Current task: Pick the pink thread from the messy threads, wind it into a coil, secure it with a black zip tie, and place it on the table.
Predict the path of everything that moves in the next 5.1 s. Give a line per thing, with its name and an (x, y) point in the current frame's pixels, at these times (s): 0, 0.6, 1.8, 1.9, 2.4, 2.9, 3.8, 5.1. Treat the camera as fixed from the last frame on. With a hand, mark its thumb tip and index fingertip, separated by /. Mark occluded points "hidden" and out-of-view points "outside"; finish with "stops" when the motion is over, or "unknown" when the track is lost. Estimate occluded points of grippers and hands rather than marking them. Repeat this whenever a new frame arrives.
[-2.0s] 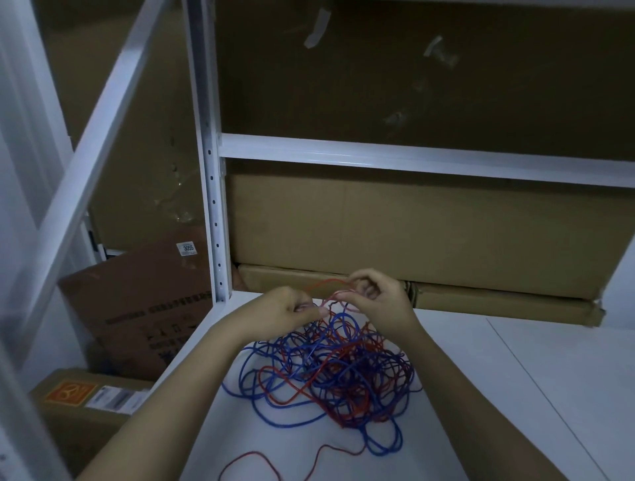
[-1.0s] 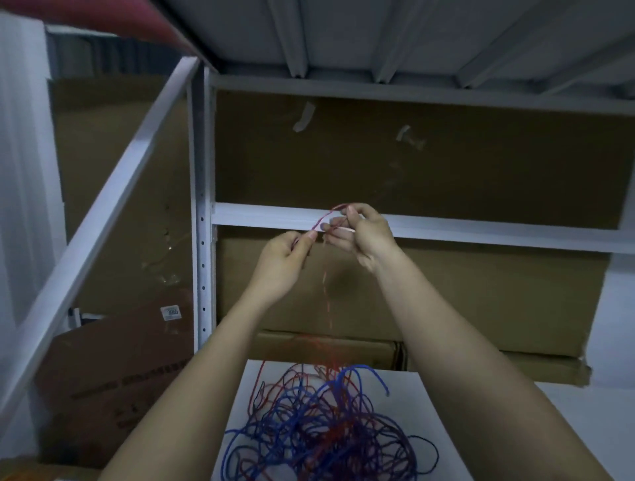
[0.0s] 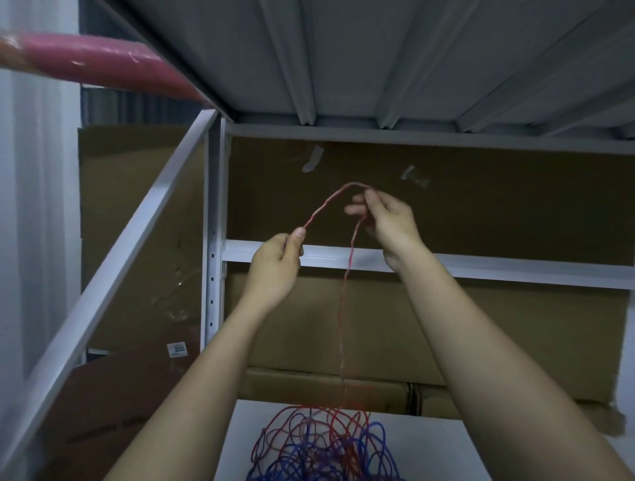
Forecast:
pink thread: (319, 209) (285, 300) (295, 368) (301, 351) (338, 279) (316, 426) (265, 334) (299, 371)
orange thread: (322, 441) (322, 441) (322, 441) (322, 441) (322, 441) (322, 441) (320, 429) (313, 480)
tangled blue thread: (322, 459) (322, 459) (322, 459) (322, 459) (322, 459) (322, 459) (340, 450) outside
left hand: (299, 226)/(300, 256) (280, 286)/(295, 290) (279, 344)/(291, 371) (287, 329)/(298, 357) (327, 303)/(332, 331) (325, 430)/(300, 430) (272, 332)/(267, 348) (286, 346)/(311, 348)
right hand: (368, 193)/(353, 200) (323, 379)/(314, 369) (356, 377)/(365, 405) (364, 337)/(363, 356) (395, 236)/(387, 251) (396, 382)/(394, 397) (348, 381)/(350, 372) (347, 437)/(359, 445)

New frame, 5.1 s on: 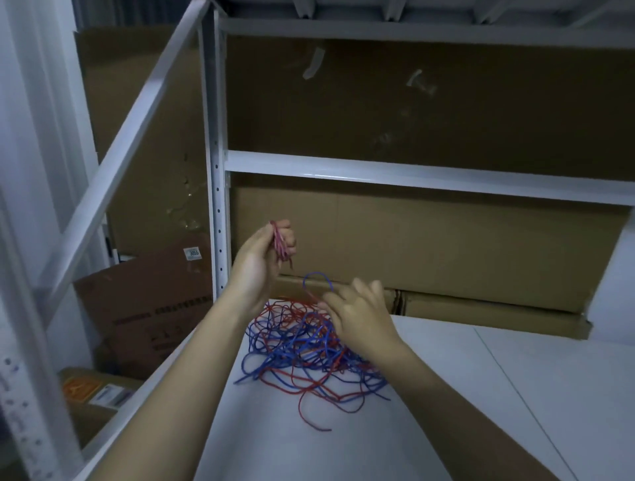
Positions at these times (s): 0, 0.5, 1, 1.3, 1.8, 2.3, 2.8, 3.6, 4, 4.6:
pink thread: (281, 244) (312, 353) outside outside (234, 424) (317, 472) (323, 457) (221, 406) (196, 383) (232, 397)
left hand: (270, 224)/(291, 225) (314, 349)/(313, 361) outside outside (237, 427)/(255, 438) (317, 455)/outside (318, 441)/outside (208, 372)/(205, 415) (190, 365)/(204, 379) (242, 406)/(242, 405)
right hand: (323, 303)/(333, 309) (337, 372)/(332, 379) outside outside outside outside (334, 435)/(336, 441) (256, 394)/(247, 390) (194, 459)/(203, 433) (226, 447)/(244, 458)

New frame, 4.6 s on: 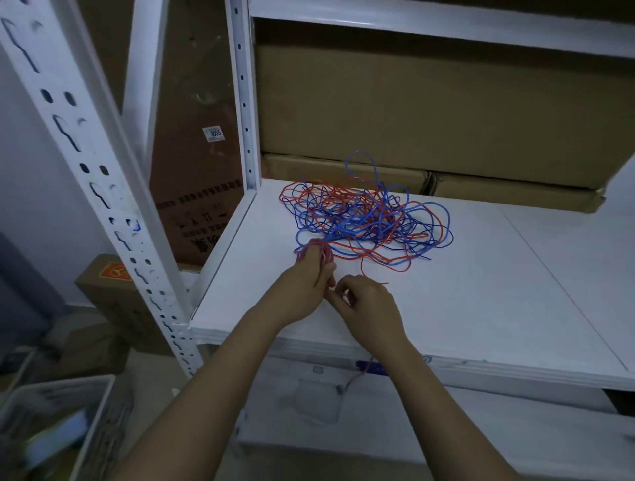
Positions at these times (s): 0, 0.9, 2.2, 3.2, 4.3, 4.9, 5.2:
pink thread: (320, 254) (373, 290) (365, 285) (370, 294) (437, 361) (584, 360) (619, 300)
left hand: (332, 260)/(329, 260) (375, 271)/(372, 302) (373, 266)/(388, 286) (346, 268)/(362, 282) (429, 352)/(429, 365) (590, 339)/(563, 353) (622, 281)/(612, 290)
right hand: (324, 289)/(337, 297) (376, 268)/(362, 266) (365, 271)/(352, 262) (393, 277)/(370, 287) (457, 347)/(435, 337) (610, 347)/(580, 342) outside/(624, 291)

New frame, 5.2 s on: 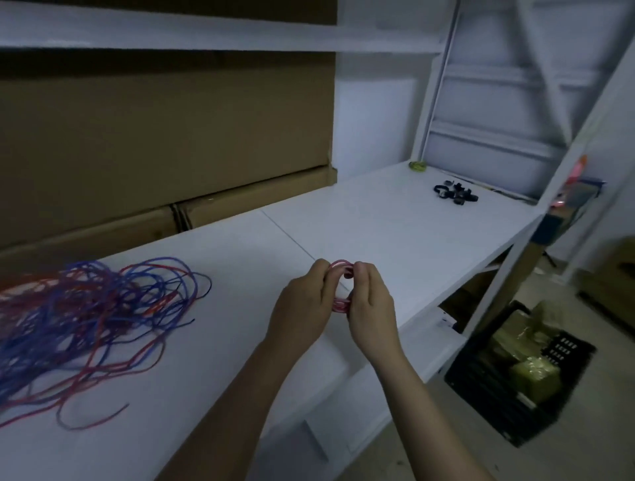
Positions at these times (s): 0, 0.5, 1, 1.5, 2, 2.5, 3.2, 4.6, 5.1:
pink thread: (342, 287) (433, 235) (490, 206) (488, 177) (454, 167) (433, 160) (424, 159) (422, 156) (423, 154)
black strap tie: (440, 190) (440, 190) (440, 190) (441, 190) (428, 187) (420, 167) (406, 158) (415, 150) (416, 148)
left hand: (335, 268)/(337, 276) (410, 223)/(408, 230) (442, 202)/(440, 204) (442, 178)/(439, 180) (432, 186)/(436, 186) (421, 167)/(429, 162) (409, 154)/(411, 151) (418, 148)/(416, 142) (415, 147)/(416, 140)
right hand: (359, 265)/(341, 276) (443, 221)/(433, 226) (497, 193)/(490, 200) (494, 165)/(488, 174) (452, 157)/(453, 160) (429, 147)/(432, 156) (421, 147)/(421, 153) (423, 150)/(420, 147) (423, 148)/(421, 143)

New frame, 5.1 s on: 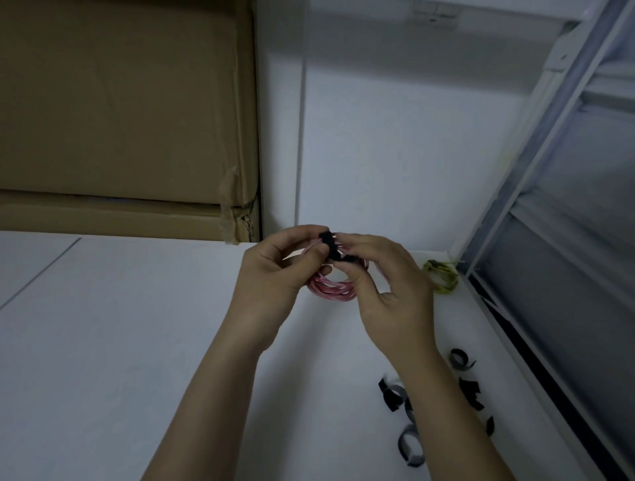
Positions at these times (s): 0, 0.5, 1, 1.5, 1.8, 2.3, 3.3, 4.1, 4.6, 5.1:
pink thread: (334, 275) (341, 287) (354, 296) (349, 283) (350, 286) (340, 261) (342, 259) (351, 273) (383, 321) (400, 294)
black strap tie: (335, 249) (345, 255) (363, 267) (357, 263) (356, 264) (329, 237) (328, 233) (333, 255) (363, 305) (386, 280)
left hand: (323, 247)/(328, 231) (334, 261)/(346, 245) (348, 275)/(353, 247) (343, 260)/(359, 235) (354, 269)/(365, 258) (324, 244)/(337, 237) (328, 240)/(338, 228) (338, 262)/(347, 247) (369, 310)/(371, 318) (391, 281)/(382, 275)
right hand: (345, 258)/(338, 243) (359, 251)/(343, 251) (364, 256)/(363, 261) (358, 265)/(347, 259) (358, 265)/(346, 254) (375, 244)/(354, 235) (359, 253)/(359, 243) (359, 259)/(353, 249) (387, 300)/(368, 300) (471, 299)/(462, 290)

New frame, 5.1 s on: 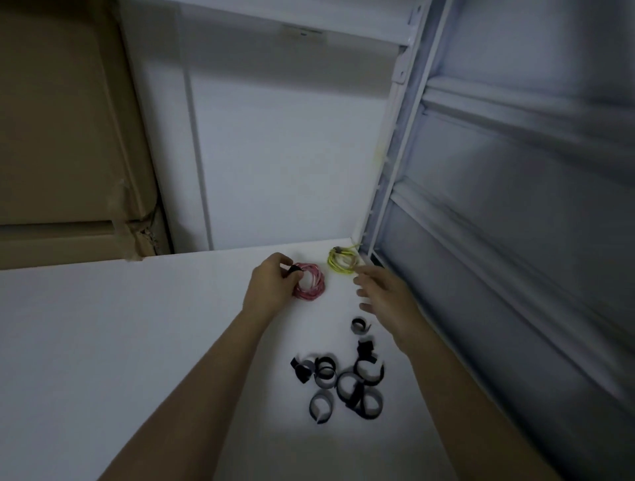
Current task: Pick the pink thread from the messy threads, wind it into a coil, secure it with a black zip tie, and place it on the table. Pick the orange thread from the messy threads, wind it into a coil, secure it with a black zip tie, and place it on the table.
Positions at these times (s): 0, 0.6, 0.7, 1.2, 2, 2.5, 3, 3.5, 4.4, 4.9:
left hand: (298, 272)/(291, 267) (311, 266)/(299, 253) (296, 266)/(288, 252) (19, 389)/outside unknown
right hand: (361, 275)/(353, 269) (380, 294)/(368, 290) (376, 293)/(364, 287) (213, 332)/(198, 314) unknown

